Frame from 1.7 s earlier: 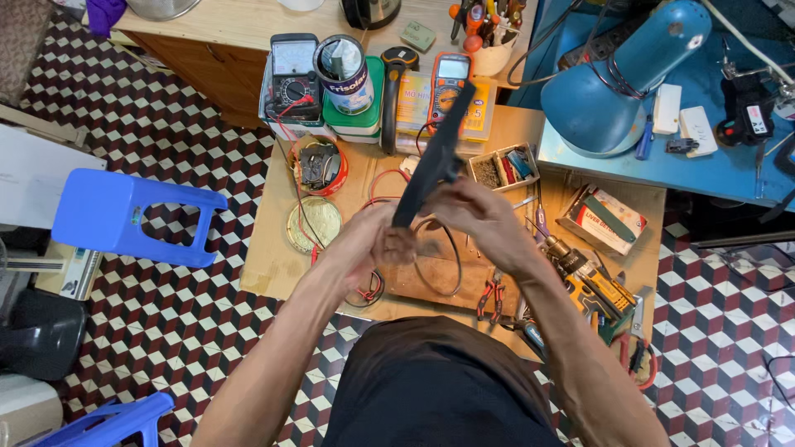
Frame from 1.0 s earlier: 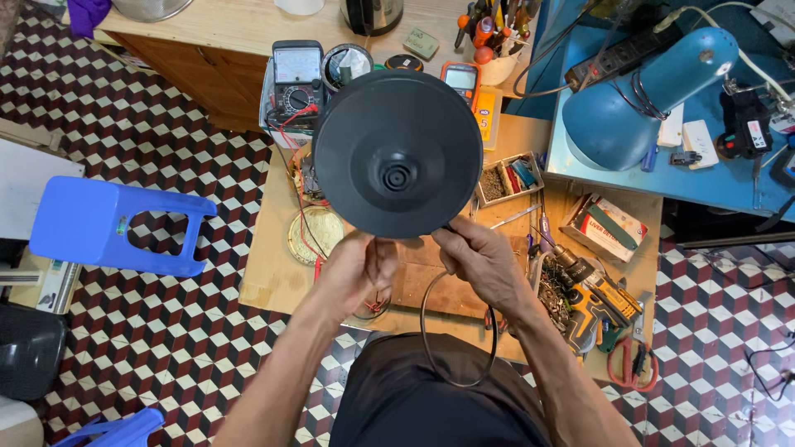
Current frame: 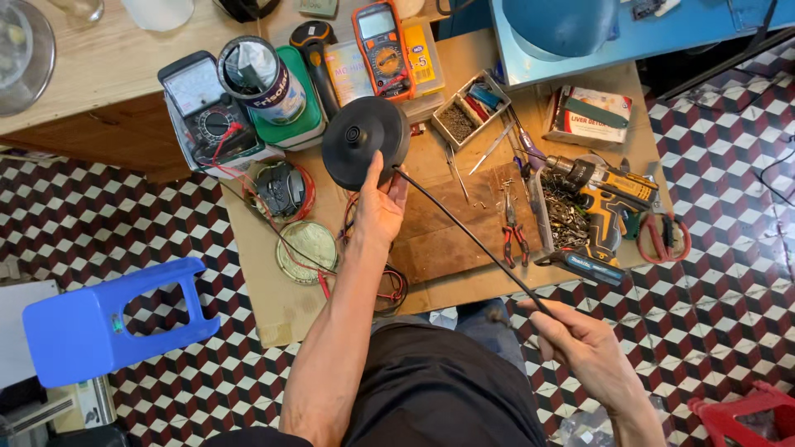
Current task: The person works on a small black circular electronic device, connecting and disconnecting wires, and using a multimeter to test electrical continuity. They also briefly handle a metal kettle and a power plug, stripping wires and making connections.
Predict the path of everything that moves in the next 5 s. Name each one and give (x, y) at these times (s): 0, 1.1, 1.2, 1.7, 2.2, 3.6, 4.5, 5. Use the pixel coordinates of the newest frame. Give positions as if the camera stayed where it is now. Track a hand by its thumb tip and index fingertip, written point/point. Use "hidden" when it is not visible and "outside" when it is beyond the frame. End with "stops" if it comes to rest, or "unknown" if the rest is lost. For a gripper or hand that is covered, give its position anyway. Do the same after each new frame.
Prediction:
round black kettle base with cord: (365, 144) (293, 113) (300, 119) (393, 200) (419, 209) (399, 229) (417, 226) (420, 226)
left hand: (375, 155)/(382, 155) (306, 128)/(317, 133) (319, 147)/(324, 144) (406, 225)/(408, 224) (487, 263)/(475, 245) (471, 269)/(459, 257) (421, 236)/(413, 221) (424, 241)/(414, 223)
right hand: (540, 315)/(523, 302) (605, 317)/(602, 305) (620, 314)/(613, 302) (666, 305)/(659, 287) (660, 353)/(658, 333) (575, 185)/(573, 182) (440, 237)/(441, 242) (432, 223)/(441, 242)

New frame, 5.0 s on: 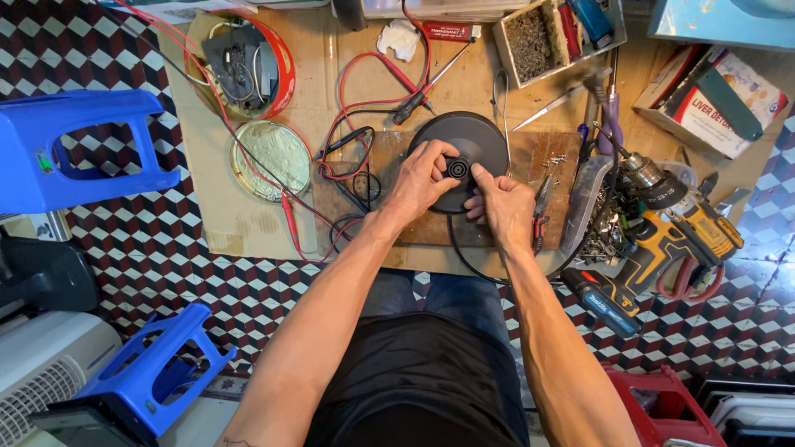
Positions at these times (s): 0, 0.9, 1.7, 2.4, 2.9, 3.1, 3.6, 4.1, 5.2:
round black kettle base with cord: (458, 161) (462, 163) (459, 166) (460, 166) (461, 159) (461, 161) (456, 159) (454, 171) (498, 122)
thin looped metal pick tool: (503, 108) (503, 108) (503, 108) (503, 108) (503, 108) (503, 108) (503, 108) (503, 108) (687, 181)
left hand: (456, 183)/(453, 154) (460, 186)/(455, 155) (460, 182)/(454, 161) (463, 174)/(449, 164) (444, 156)/(454, 151) (445, 157)/(454, 152) (420, 152)/(413, 130) (436, 146)/(409, 140) (470, 104)/(473, 98)
right hand: (477, 166)/(478, 193) (479, 169)/(480, 192) (476, 170)/(486, 193) (475, 172)/(486, 194) (480, 164)/(488, 186) (473, 168)/(490, 188) (505, 173)/(508, 178) (492, 186)/(498, 188) (621, 160)/(634, 151)

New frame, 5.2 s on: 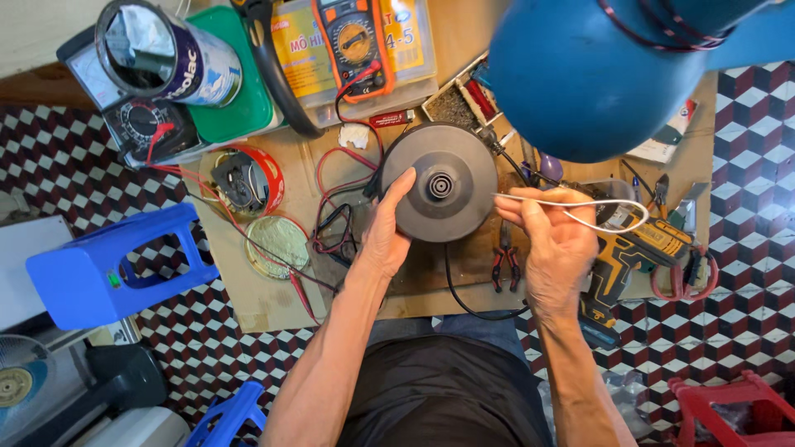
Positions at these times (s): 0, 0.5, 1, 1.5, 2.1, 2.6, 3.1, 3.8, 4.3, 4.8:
round black kettle base with cord: (439, 183) (458, 179) (442, 180) (440, 173) stops
thin looped metal pick tool: (581, 211) (607, 171) (611, 170) hidden hidden hidden hidden hidden hidden hidden
left hand: (408, 177)/(417, 167) (444, 143)/(452, 139) (440, 145)/(425, 142) (443, 140)/(445, 138) (436, 143)/(421, 149) (434, 146)/(428, 148) (432, 147)/(431, 148) (433, 151)/(420, 147) (428, 157)/(422, 152) (433, 163)/(423, 156)
right hand: (530, 201)/(540, 191) (520, 165)/(525, 160) (516, 178)/(517, 175) (507, 185)/(512, 180) (511, 190)/(521, 181) (501, 194)/(511, 182) (492, 192)/(498, 185) (487, 193)/(503, 178) (480, 194)/(506, 170) (479, 196)/(510, 167)

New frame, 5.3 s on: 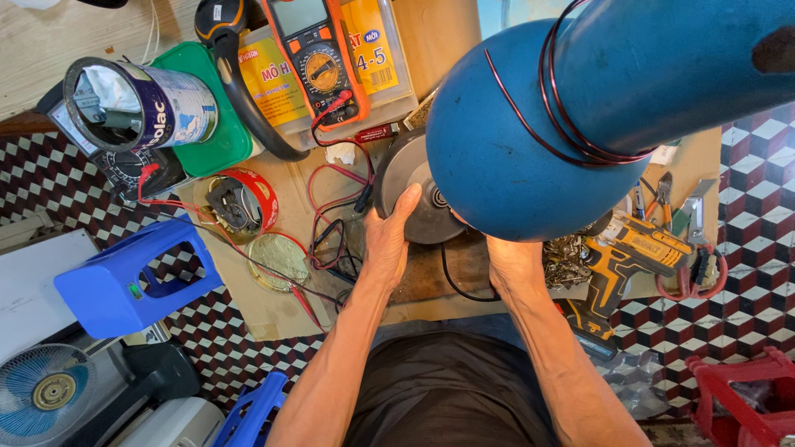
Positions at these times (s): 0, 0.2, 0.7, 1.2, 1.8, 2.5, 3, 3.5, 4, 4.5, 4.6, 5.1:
round black kettle base with cord: (424, 194) (424, 193) (424, 192) (425, 197) (427, 196) (425, 191) (415, 194) (386, 198) (388, 198) (385, 210) (384, 212) (402, 218)
thin looped metal pick tool: hidden hidden hidden hidden hidden hidden (499, 206) (456, 198) (463, 203) (457, 210) (462, 210) (475, 216)
left hand: (413, 193)/(407, 177) (410, 194)/(406, 174) (410, 192)/(410, 175) (413, 193)/(416, 179) (414, 196)/(412, 187) (409, 193)/(405, 183) (401, 206)/(400, 188) (377, 213)/(380, 199) (378, 214)/(380, 197) (375, 226)/(378, 205) (373, 229)/(376, 206) (389, 229)/(392, 209)
right hand: (468, 209)/(502, 177) (476, 197)/(482, 180) (473, 202)/(486, 185) (478, 208)/(476, 204) (470, 206)/(477, 197) (470, 192)/(467, 186) (452, 197)/(456, 199) (419, 199)/(422, 199) (421, 205)/(425, 205) (417, 214)/(422, 215) (419, 215)/(423, 215) (434, 220)/(438, 222)

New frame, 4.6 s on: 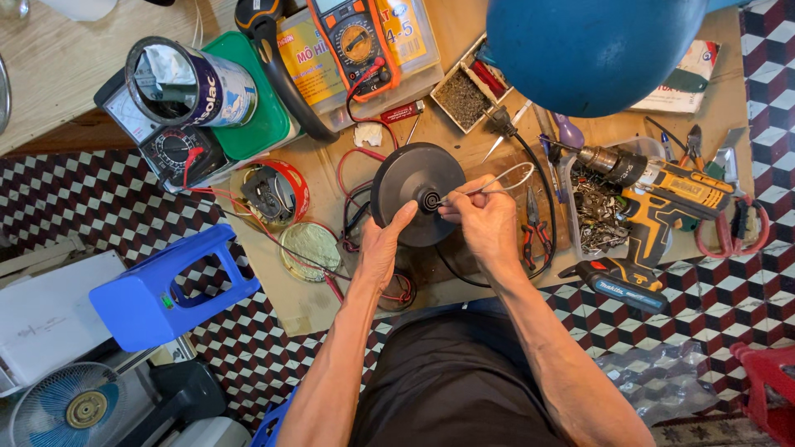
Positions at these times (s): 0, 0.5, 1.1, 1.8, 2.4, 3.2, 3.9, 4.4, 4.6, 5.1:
round black kettle base with cord: (419, 195) (435, 200) (448, 216) (454, 218) (455, 208) (441, 203) (430, 98) (404, 58) (405, 57) (408, 39)
thin looped metal pick tool: (496, 185) (509, 193) (523, 218) (530, 216) (524, 210) (496, 233) (510, 178) (458, 122) (458, 107) (480, 85)
left hand: (410, 209)/(409, 192) (425, 209)/(424, 194) (439, 224)/(437, 210) (446, 223)/(445, 210) (453, 226)/(448, 210) (432, 224)/(432, 216) (397, 100)/(401, 97) (358, 32)/(367, 37) (357, 29)/(369, 33) outside/(375, 5)
right hand: (453, 193)/(457, 194) (468, 198)/(471, 200) (478, 219)/(482, 219) (489, 215)/(488, 217) (483, 208)/(484, 211) (463, 220)/(465, 217) (460, 138)/(462, 125) (417, 94)/(419, 73) (414, 83)/(415, 65) (428, 61)/(429, 51)

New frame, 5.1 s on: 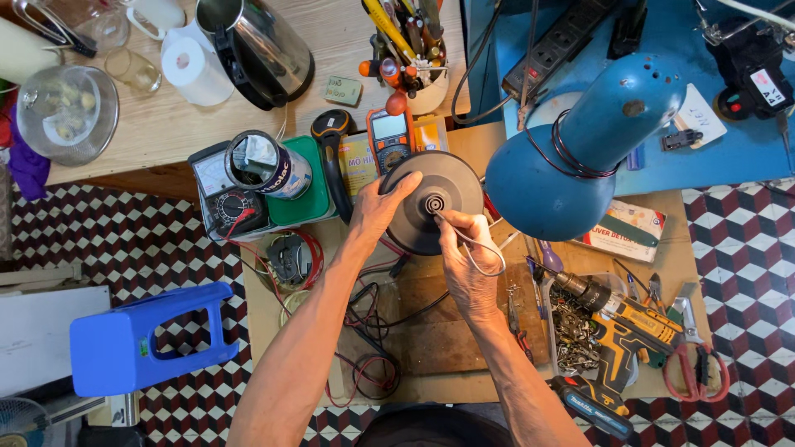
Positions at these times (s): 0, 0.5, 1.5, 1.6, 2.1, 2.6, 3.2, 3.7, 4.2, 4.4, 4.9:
round black kettle base with cord: (431, 202) (435, 219) (508, 275) stops
thin looped metal pick tool: (476, 247) (491, 259) (495, 390) (483, 371) (632, 412) stops
steel kettle with black lid and handle: hidden hidden hidden hidden outside outside outside outside outside outside (515, 438)
left hand: (415, 178)/(413, 178) (414, 200)/(413, 199) (404, 385)/(409, 388) (399, 409)/(405, 408) outside outside outside outside outside outside (495, 377)/(489, 360)
right hand: (443, 223)/(445, 217) (453, 236)/(454, 233) (494, 414)/(495, 409) (484, 401)/(484, 398) outside outside outside outside outside outside outside/(656, 441)

